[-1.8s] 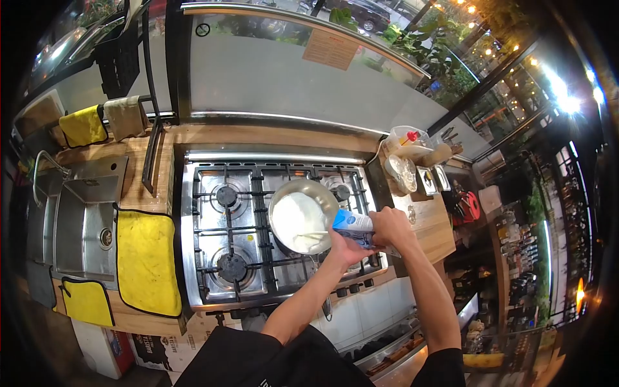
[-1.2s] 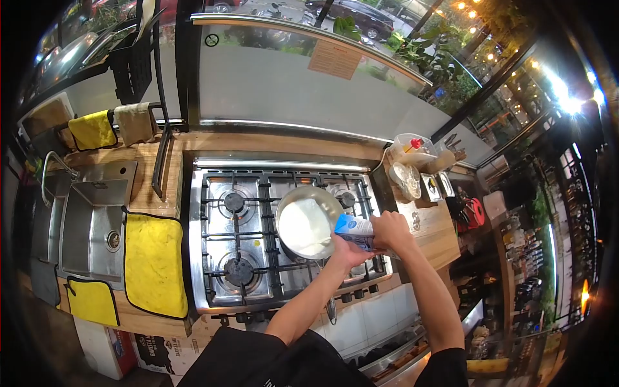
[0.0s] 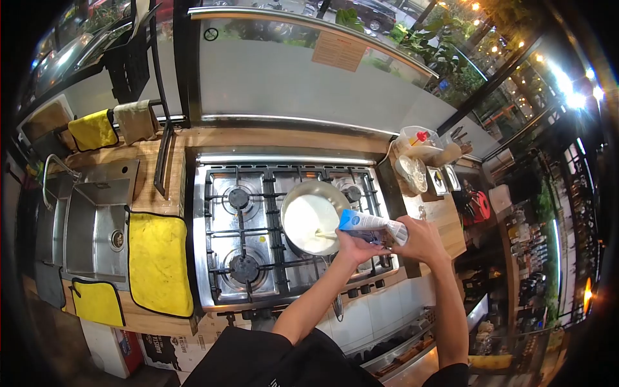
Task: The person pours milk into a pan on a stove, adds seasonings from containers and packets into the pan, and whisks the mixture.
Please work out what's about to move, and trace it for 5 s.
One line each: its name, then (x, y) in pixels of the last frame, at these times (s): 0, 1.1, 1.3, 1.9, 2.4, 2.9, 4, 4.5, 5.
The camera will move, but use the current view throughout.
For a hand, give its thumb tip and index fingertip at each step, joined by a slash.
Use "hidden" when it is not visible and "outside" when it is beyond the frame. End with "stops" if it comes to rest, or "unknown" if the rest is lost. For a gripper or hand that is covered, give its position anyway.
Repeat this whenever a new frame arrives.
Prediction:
blue and white milk carton: (369, 228) (375, 232) (377, 232) (373, 237) (376, 231) (377, 231) (368, 219) (366, 218) (359, 218)
left hand: (340, 220)/(375, 223) (349, 223)/(379, 225) (351, 222)/(381, 224) (350, 223)/(380, 227) (346, 220)/(378, 224) (349, 218)/(380, 224) (345, 230)/(361, 220) (346, 229)/(366, 219) unknown
right hand: (396, 250)/(403, 228) (406, 240)/(409, 233) (405, 244)/(414, 228) (393, 245)/(406, 239) (397, 242)/(409, 237) (399, 240)/(410, 237) (388, 230)/(402, 225) (390, 232)/(400, 221) (376, 228)/(390, 222)

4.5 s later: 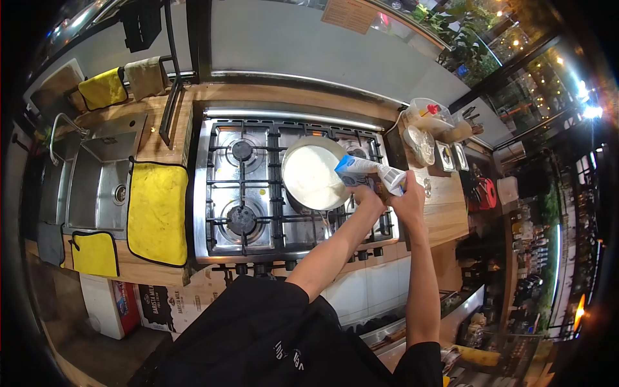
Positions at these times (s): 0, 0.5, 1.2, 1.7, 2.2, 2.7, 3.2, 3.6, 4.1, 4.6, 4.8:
blue and white milk carton: (368, 175) (359, 171) (378, 182) (401, 263) outside hidden hidden hidden hidden hidden hidden
blue and white milk carton: hidden hidden outside outside outside outside outside outside (428, 373) (451, 297) (453, 291)
right hand: (389, 189)/(401, 179) (375, 182)/(391, 178) (383, 198)/(395, 200) (383, 283)/(395, 280) outside outside outside outside (410, 372)/(426, 362) (426, 309)/(443, 299) (428, 303)/(443, 287)

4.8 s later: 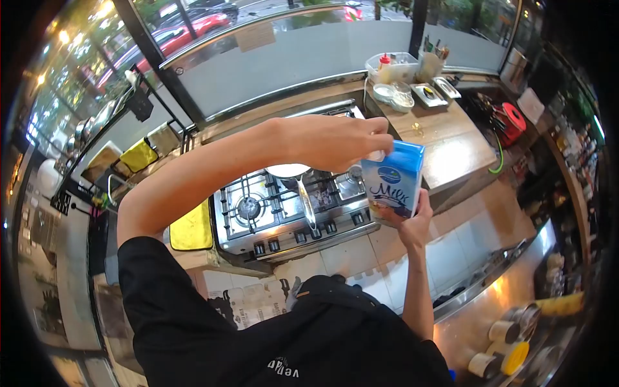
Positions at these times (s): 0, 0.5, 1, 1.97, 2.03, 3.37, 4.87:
blue and white milk carton: (394, 180) (360, 163) (396, 208) (484, 352) stops
blue and white milk carton: hidden hidden hidden hidden hidden (480, 331) (325, 131)
left hand: (369, 161)/(381, 150) (341, 128)/(310, 144) (395, 192)/(405, 192) (486, 360)/(502, 355) (491, 360)/(506, 356) (469, 335)/(488, 313) (299, 119)/(299, 117)
right hand: (380, 209)/(404, 190) (351, 187)/(377, 172) (393, 237)/(418, 234) outside outside (454, 340)/(476, 324) (333, 155)/(345, 137)

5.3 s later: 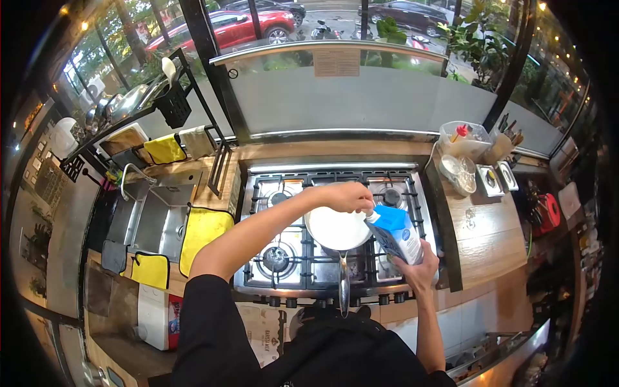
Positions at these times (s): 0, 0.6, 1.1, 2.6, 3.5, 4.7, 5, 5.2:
blue and white milk carton: (396, 234) (400, 231) (393, 219) (364, 198) (361, 193) (360, 187) (356, 190) (354, 192)
left hand: (371, 204)/(365, 211) (362, 211)/(371, 213) (362, 210)/(370, 210) (360, 211)/(368, 194) (349, 215)/(360, 197) (357, 206)/(361, 195) (352, 209)/(356, 197) (350, 210)/(354, 199)
right hand: (396, 258)/(415, 241) (403, 249)/(413, 230) (410, 232)/(414, 219) (386, 196)/(386, 189) (387, 203)/(390, 183) (386, 194)/(390, 179) (381, 198)/(384, 182) (379, 200)/(381, 186)

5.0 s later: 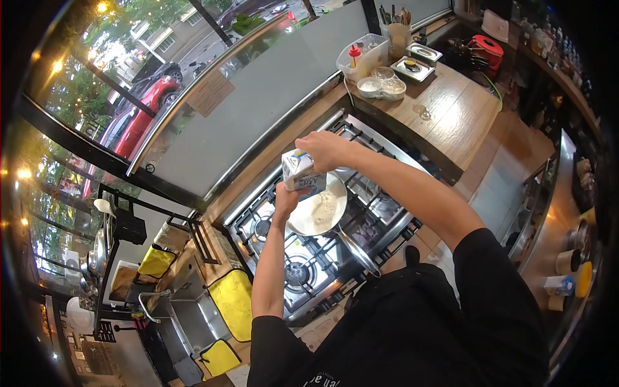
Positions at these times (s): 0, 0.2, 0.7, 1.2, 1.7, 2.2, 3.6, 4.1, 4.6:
blue and white milk carton: (303, 173) (303, 176) (302, 182) (342, 193) (479, 323) (488, 372) hidden hidden hidden
left hand: (310, 191)/(306, 178) (309, 192)/(305, 181) (308, 197)/(306, 184) (320, 192)/(321, 179) (496, 364)/(515, 357) outside outside (86, 325)/(82, 329) (87, 308)/(77, 309)
right hand: (317, 165)/(308, 151) (317, 168)/(309, 156) (315, 180)/(308, 168) (368, 227)/(375, 191) (484, 351)/(494, 346) (468, 366)/(469, 375) (248, 379)/(256, 377) (246, 364)/(254, 363) outside

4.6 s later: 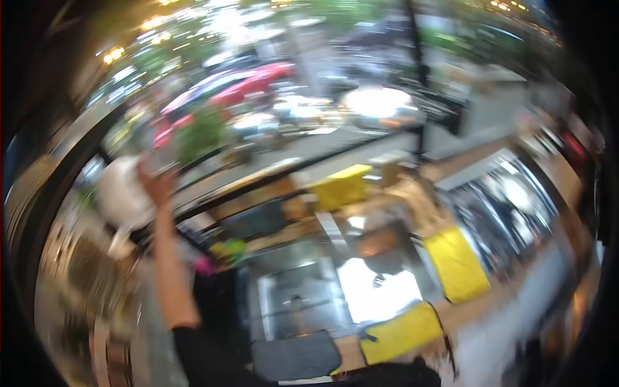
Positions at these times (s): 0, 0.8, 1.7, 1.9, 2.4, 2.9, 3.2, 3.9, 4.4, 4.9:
textured drinking glass: (162, 155) (571, 315) hidden hidden hidden hidden hidden hidden hidden hidden
left hand: (190, 172)/(163, 161) (567, 304)/(569, 313) unknown
right hand: outside (542, 360)/(542, 359) (492, 369)/(487, 371) (500, 371)/(497, 372) (509, 380)/(505, 380) unknown

